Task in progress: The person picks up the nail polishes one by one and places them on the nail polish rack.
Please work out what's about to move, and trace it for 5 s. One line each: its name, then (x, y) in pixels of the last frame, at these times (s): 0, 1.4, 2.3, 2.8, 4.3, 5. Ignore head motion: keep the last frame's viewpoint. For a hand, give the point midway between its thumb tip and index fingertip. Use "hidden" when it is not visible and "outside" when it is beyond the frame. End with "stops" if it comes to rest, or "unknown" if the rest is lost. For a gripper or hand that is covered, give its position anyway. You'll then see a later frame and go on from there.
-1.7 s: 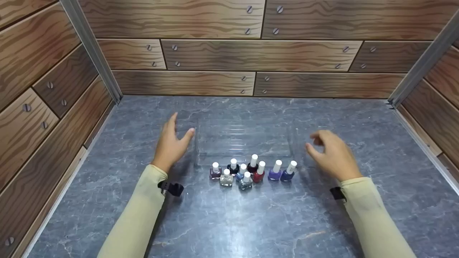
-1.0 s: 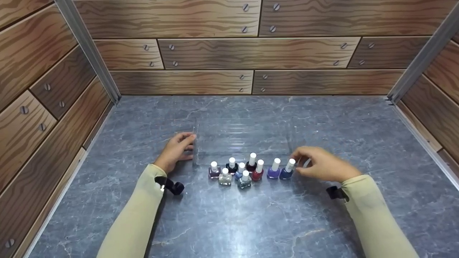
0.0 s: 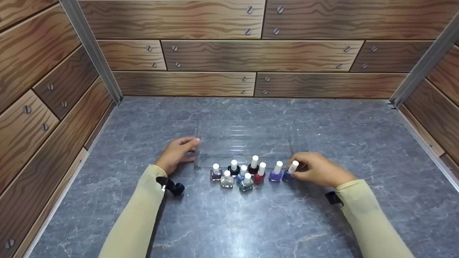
dark blue nail polish bottle: (290, 172) (290, 171) (290, 171) (291, 169) (298, 133) (300, 124)
right hand: (295, 175) (295, 176) (295, 176) (294, 174) (302, 134) (307, 126)

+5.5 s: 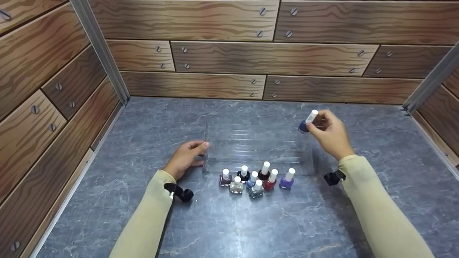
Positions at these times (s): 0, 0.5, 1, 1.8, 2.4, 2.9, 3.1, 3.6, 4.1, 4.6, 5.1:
dark blue nail polish bottle: (308, 123) (299, 124) stops
right hand: (313, 126) (305, 127) (304, 129) (322, 138) (312, 153) (307, 164) (304, 168) (296, 181) (291, 184) stops

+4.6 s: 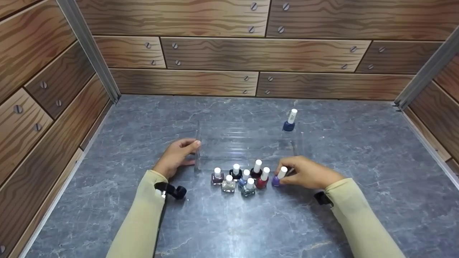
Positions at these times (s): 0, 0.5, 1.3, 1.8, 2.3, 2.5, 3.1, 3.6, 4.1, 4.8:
purple nail polish bottle: (279, 178) (280, 177) (280, 177) (279, 178) (277, 175) (276, 176) (288, 151) (302, 134) (303, 134) (297, 137)
right hand: (283, 182) (283, 182) (283, 182) (283, 182) (283, 180) (281, 179) (292, 153) (306, 135) (308, 136) (303, 140)

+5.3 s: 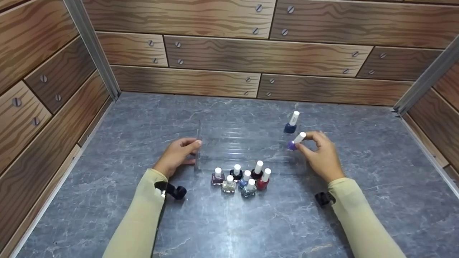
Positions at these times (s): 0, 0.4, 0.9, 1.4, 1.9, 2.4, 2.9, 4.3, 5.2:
right hand: (302, 145) (301, 145) (302, 146) (301, 145) (319, 140) (309, 149) (304, 151) (304, 155) (299, 159)

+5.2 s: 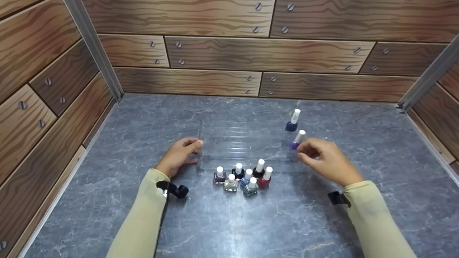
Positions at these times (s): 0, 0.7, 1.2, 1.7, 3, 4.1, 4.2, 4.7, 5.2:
red nail polish bottle: (266, 178) (266, 178) (265, 179) (274, 178) (277, 178) (277, 178) (277, 178) (277, 178) (282, 155)
right hand: (301, 157) (275, 179) (272, 181) (281, 182) (285, 183) (285, 182) (285, 183) (285, 183) (286, 162)

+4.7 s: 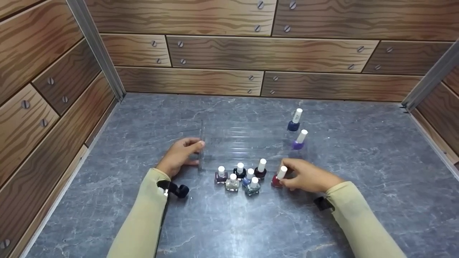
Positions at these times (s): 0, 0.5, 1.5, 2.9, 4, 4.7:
red nail polish bottle: (279, 178) (284, 155) (254, 119) stops
right hand: (286, 183) (288, 162) (261, 125) (295, 141) (294, 151) (294, 153)

